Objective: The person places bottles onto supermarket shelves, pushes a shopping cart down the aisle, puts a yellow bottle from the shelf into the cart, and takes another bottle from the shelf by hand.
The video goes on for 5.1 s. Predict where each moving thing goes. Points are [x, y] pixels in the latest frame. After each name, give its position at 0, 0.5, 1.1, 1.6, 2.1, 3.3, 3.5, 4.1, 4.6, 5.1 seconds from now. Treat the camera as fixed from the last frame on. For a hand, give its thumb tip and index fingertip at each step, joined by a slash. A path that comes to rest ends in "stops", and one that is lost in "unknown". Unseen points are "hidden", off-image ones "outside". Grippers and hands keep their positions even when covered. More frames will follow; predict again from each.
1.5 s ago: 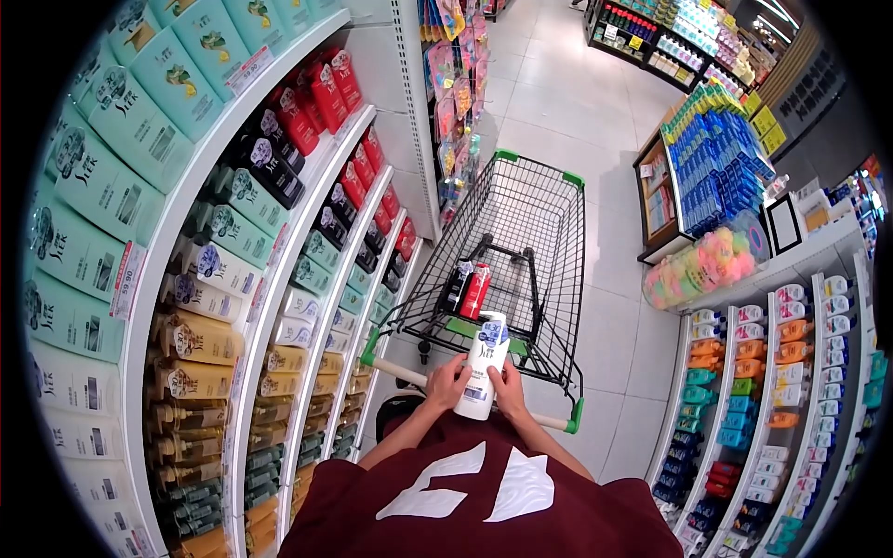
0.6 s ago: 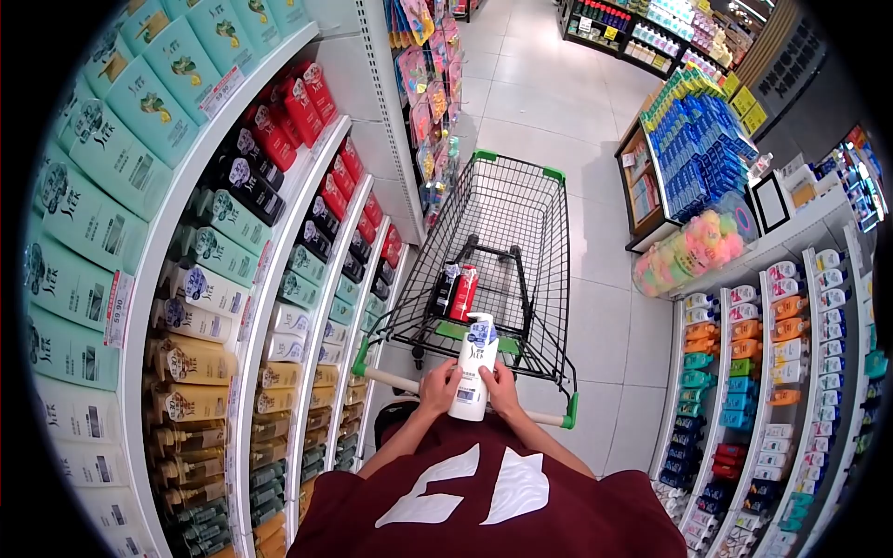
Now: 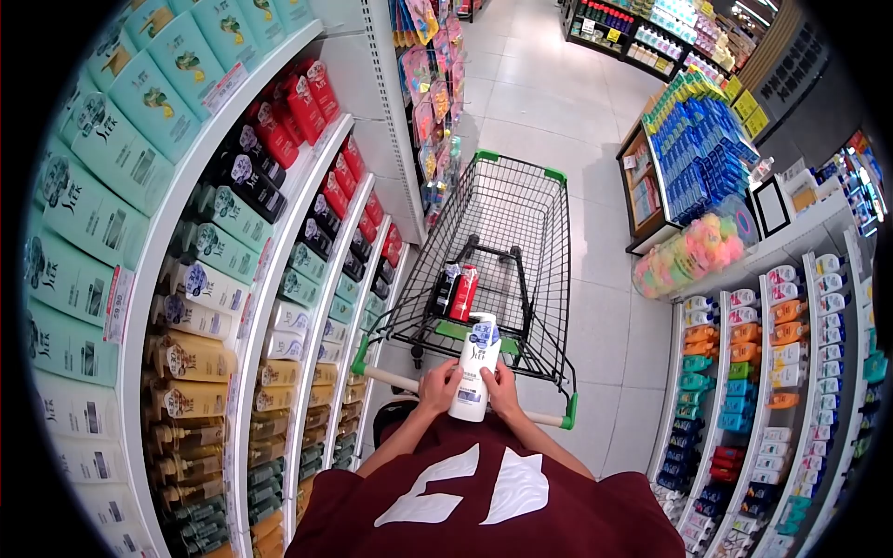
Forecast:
white pump shampoo bottle: [476, 368] [475, 368] [475, 368] [474, 368] [404, 379] [335, 346] [323, 338] [381, 355] [369, 353] [374, 351]
left hand: [460, 369]/[459, 362] [461, 370]/[460, 363] [460, 369]/[459, 363] [459, 373]/[456, 358] [375, 373]/[429, 380] [306, 339]/[365, 354] [292, 340]/[353, 337] [287, 354]/[336, 341] [324, 352]/[335, 345] [312, 345]/[324, 335]
right hand: [482, 368]/[479, 362] [480, 368]/[479, 361] [481, 369]/[478, 362] [480, 368]/[479, 360] [428, 368]/[418, 345] [337, 339]/[350, 314] [351, 356]/[365, 318] [387, 376]/[368, 348] [369, 372]/[361, 347] [374, 369]/[366, 343]

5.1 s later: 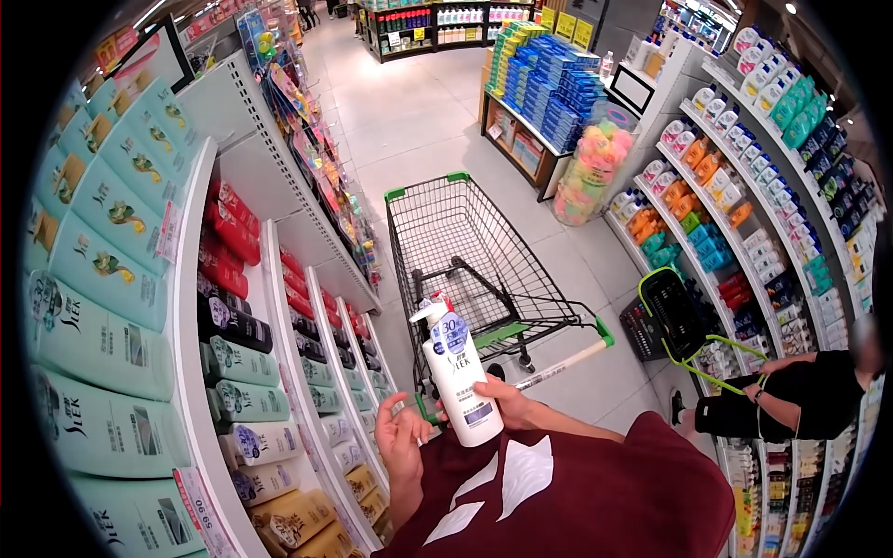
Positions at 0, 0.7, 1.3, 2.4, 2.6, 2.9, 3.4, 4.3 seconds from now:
white pump shampoo bottle: [459, 377] [457, 380] [454, 383] [430, 408] stops
left hand: [408, 410]/[410, 396] [373, 416]/[393, 432] [374, 419]/[391, 437] [391, 415]/[402, 392] stops
right hand: [475, 386]/[443, 380] [474, 389]/[442, 384] [471, 390]/[439, 389] [445, 424]/[421, 399] stops

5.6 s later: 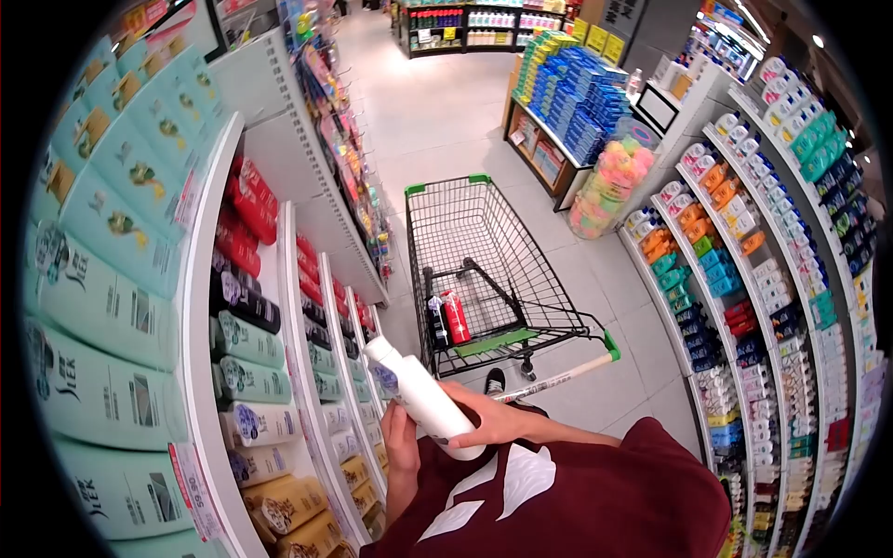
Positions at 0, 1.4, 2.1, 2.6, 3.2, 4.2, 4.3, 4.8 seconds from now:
white pump shampoo bottle: [424, 399] [307, 456] [281, 459] stops
left hand: [397, 406]/[407, 385] [341, 471]/[297, 494] [322, 469]/[281, 493] [316, 477]/[274, 493] [325, 475]/[275, 486] [469, 354]/[455, 358] [470, 350]/[455, 350] [472, 327]/[459, 327]
right hand: [451, 448]/[426, 385] [315, 492]/[281, 440] [294, 482]/[261, 443] [284, 477]/[262, 443] [316, 455]/[299, 439] [505, 344]/[511, 338] [499, 341]/[504, 333] [475, 319]/[481, 317]

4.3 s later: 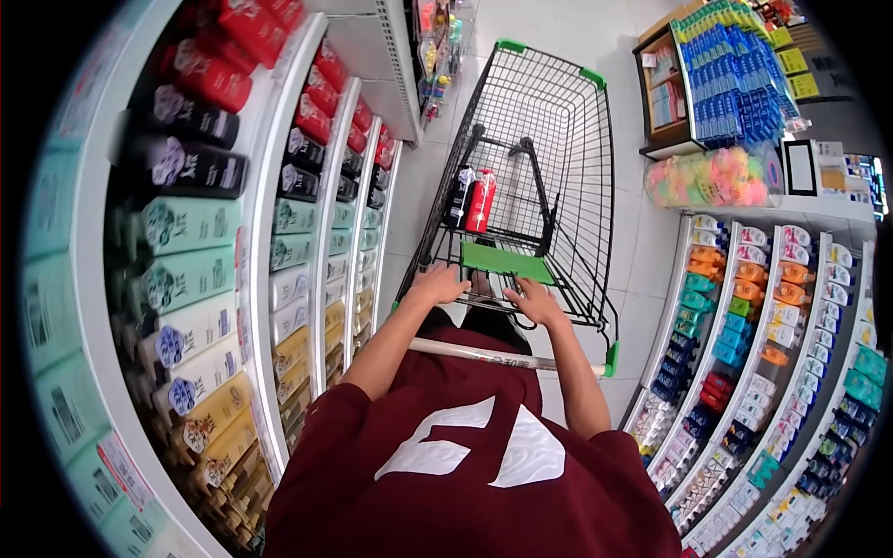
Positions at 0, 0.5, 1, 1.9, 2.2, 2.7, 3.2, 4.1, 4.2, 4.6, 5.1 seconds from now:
red pump shampoo bottle: [480, 201] [480, 201] [480, 201] [523, 197] [551, 207] [599, 254] [584, 236] [560, 192] stops
black wire shopping cart with green trim: [523, 201] [535, 172] [537, 160] [537, 153] [544, 158] [553, 144] [590, 123] [585, 106] stops
left hand: [468, 284]/[453, 268] [486, 248]/[473, 235] [489, 239]/[483, 236] [494, 241]/[488, 241] [493, 241]/[486, 242] [508, 217]/[492, 215] [535, 227]/[528, 198] [517, 185]/[513, 158] stops
right hand: [504, 291]/[515, 277] [496, 233]/[503, 228] [500, 213]/[506, 216] [521, 188]/[524, 192] [554, 194]/[555, 193] [614, 248]/[606, 235] [605, 233]/[605, 222] [581, 189]/[582, 181] [579, 190]/[581, 179] [581, 188]/[585, 172] [581, 189]/[584, 171]

